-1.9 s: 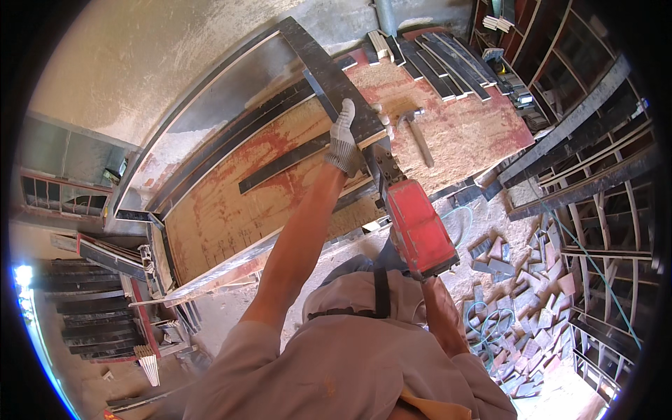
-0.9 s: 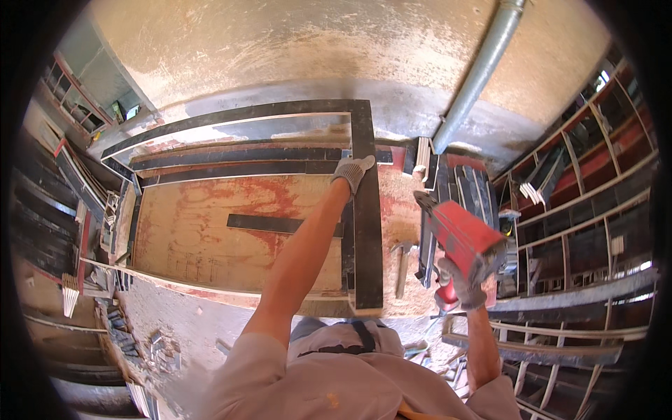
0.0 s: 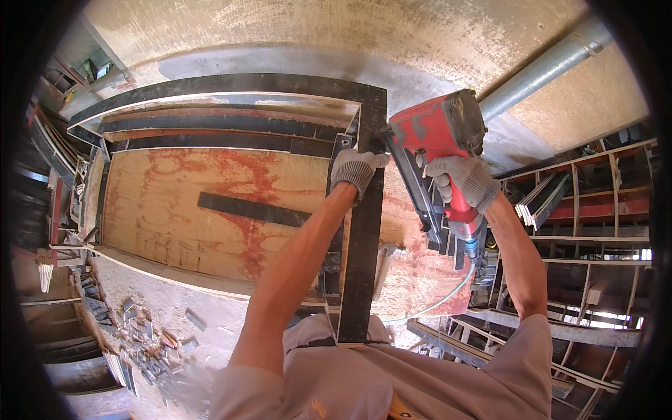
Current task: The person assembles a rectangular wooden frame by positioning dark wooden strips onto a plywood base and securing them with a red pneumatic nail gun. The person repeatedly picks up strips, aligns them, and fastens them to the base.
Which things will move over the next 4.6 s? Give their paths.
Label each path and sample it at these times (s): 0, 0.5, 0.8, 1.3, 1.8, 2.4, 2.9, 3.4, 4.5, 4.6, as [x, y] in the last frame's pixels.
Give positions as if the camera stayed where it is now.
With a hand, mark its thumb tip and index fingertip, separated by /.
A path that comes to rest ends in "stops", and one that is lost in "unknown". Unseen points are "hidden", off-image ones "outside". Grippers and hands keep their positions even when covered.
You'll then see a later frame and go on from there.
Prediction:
red pneumatic nail gun: [439, 147] [445, 128] [444, 138] [440, 299] [365, 326] [288, 344] [186, 321] [136, 296] [50, 149] [51, 135]
long dark wooden strip: [267, 212] [267, 212] [267, 212] [259, 208] [223, 214] [135, 246] [112, 212] [115, 207] stops
left hand: [381, 155]/[363, 164] [381, 156]/[360, 165] [379, 157]/[364, 163] [312, 214]/[296, 231] [239, 224]/[247, 221] [118, 250]/[129, 253] [107, 240]/[101, 229] [66, 162]/[64, 150] [78, 131]/[82, 114] [76, 131]/[81, 113]
right hand: [430, 164]/[427, 165] [436, 148]/[440, 151] [440, 163]/[443, 164] [422, 292]/[420, 294] [361, 338]/[362, 341] [259, 341]/[263, 344] [180, 324]/[181, 329] [131, 305]/[131, 305] [47, 164]/[47, 168] [48, 150]/[48, 153]

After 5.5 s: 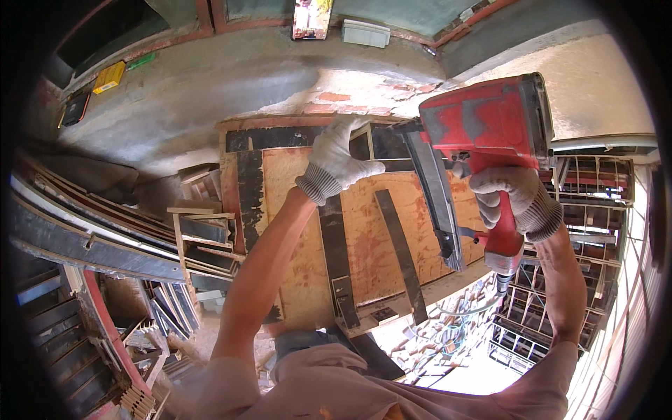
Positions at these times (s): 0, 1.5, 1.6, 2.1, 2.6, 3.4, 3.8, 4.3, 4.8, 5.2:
red pneumatic nail gun: [483, 142] [474, 142] [471, 138] [466, 136] [462, 151] [449, 212] [417, 184] [404, 159] [397, 157] [409, 165]
short dark wooden block: hidden hidden hidden hidden hidden [428, 210] [438, 191] [424, 168] [415, 168] [423, 172]
left hand: [381, 166]/[366, 120] [374, 147]/[382, 126] [374, 147]/[380, 123] [236, 266]/[226, 272] [230, 275]/[233, 281] [368, 189]/[370, 190] [370, 176]/[360, 178] [360, 162]/[359, 165] [358, 164]/[353, 169] [359, 159]/[357, 163]
right hand: [477, 174]/[470, 177] [469, 187]/[462, 181] [468, 185]/[462, 181] [463, 177]/[463, 175] [446, 197]/[450, 196] [444, 223]/[448, 232] [412, 202]/[415, 208] [402, 173]/[387, 167] [396, 173]/[383, 170] [410, 182]/[395, 176]

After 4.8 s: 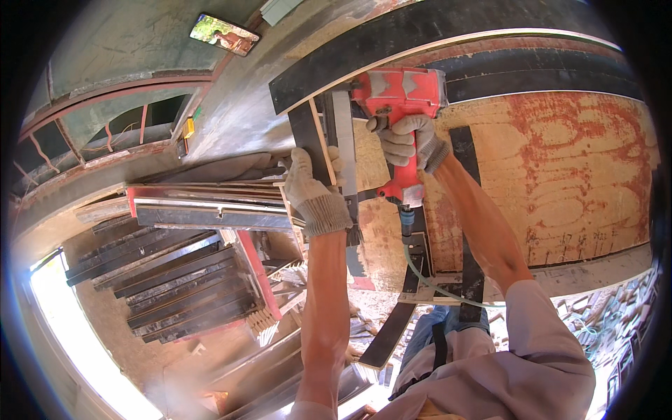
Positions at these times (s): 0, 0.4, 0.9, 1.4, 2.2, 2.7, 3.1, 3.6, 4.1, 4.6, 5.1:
red pneumatic nail gun: [395, 105] [417, 111] [379, 91] [291, 81] [254, 70] [251, 64] [267, 64] [296, 60] [267, 46] [321, 57] [540, 319]
long dark wooden strip: [471, 231] [471, 231] [471, 231] [471, 231] [471, 231] [471, 231] [471, 231] [471, 231] [471, 231] [471, 231] [482, 222]
short dark wooden block: [312, 142] [306, 149] [312, 146] [328, 136] [320, 144] stops
left hand: [293, 148]/[315, 146] [295, 142]/[319, 138] [297, 92]/[317, 101] [319, 81]/[339, 93] [308, 95]/[333, 98] [304, 93]/[334, 98] [301, 89]/[339, 105] [304, 93]/[342, 108] [307, 91]/[333, 111] [331, 133]/[359, 140] [498, 248]/[492, 242]
right hand: [400, 127]/[375, 129] [425, 135]/[397, 132] [396, 153]/[406, 164] [314, 127]/[323, 121] [289, 120]/[296, 115] [298, 117]/[306, 123] [312, 125]/[325, 128] [335, 104]/[340, 115] [317, 105]/[333, 121] [359, 114]/[376, 130] [523, 339]/[526, 328]

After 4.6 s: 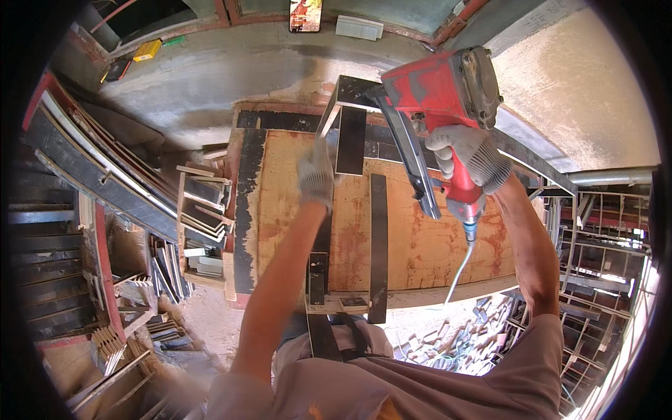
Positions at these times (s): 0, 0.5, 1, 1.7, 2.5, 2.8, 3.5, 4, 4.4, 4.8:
red pneumatic nail gun: [439, 107] [440, 312] [425, 330] [411, 329] [421, 322] [450, 249] [426, 117] [467, 258] [430, 372] [393, 401]
long dark wooden strip: [379, 248] [382, 248] [432, 303] [337, 280] [337, 262] [341, 256] [341, 250] [339, 272] [342, 329] [338, 322]
left hand: [322, 139]/[335, 154] [393, 268]/[383, 266] [403, 283]/[427, 295] [331, 281]/[322, 259] [333, 275]/[319, 252] [334, 273]/[325, 253] [335, 272]/[322, 252] [341, 314]/[334, 296] [337, 362]/[330, 337] [331, 348]/[331, 336]
right hand: [437, 142]/[437, 154] [430, 328]/[429, 321] [410, 337]/[411, 333] [395, 342]/[396, 338] [408, 335]/[408, 333] [438, 275]/[429, 272] [415, 146]/[417, 149] [446, 276]/[447, 282] [403, 375]/[395, 381] [366, 402]/[361, 407]

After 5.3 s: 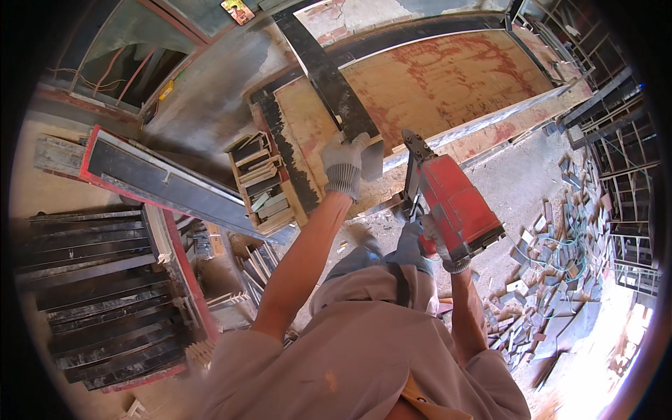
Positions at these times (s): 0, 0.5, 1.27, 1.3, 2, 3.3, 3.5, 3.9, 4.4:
red pneumatic nail gun: hidden hidden hidden hidden hidden hidden hidden [451, 67] outside
left hand: [366, 135]/[362, 134] [346, 123]/[355, 122] [364, 110]/[376, 113] [364, 110]/[376, 113] [363, 110]/[375, 112] [358, 108]/[375, 115] [361, 112]/[376, 114] [328, 48]/[323, 64] [325, 44]/[314, 62]

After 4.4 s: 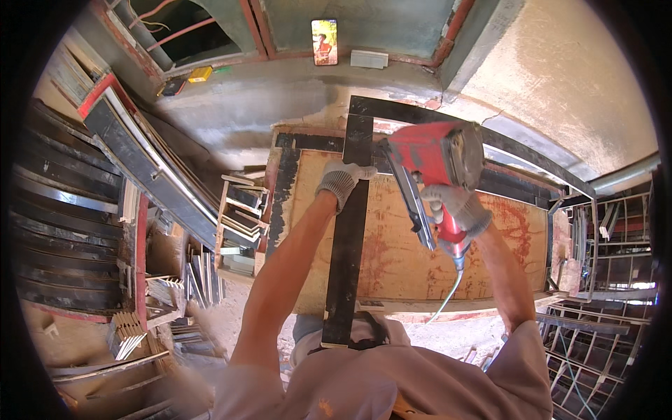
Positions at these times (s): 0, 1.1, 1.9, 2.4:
red pneumatic nail gun: [433, 166] [420, 116] [418, 98] [482, 262]
right hand: [423, 194]/[428, 197] [425, 145]/[424, 148] [421, 122]/[422, 126] [470, 282]/[467, 277]

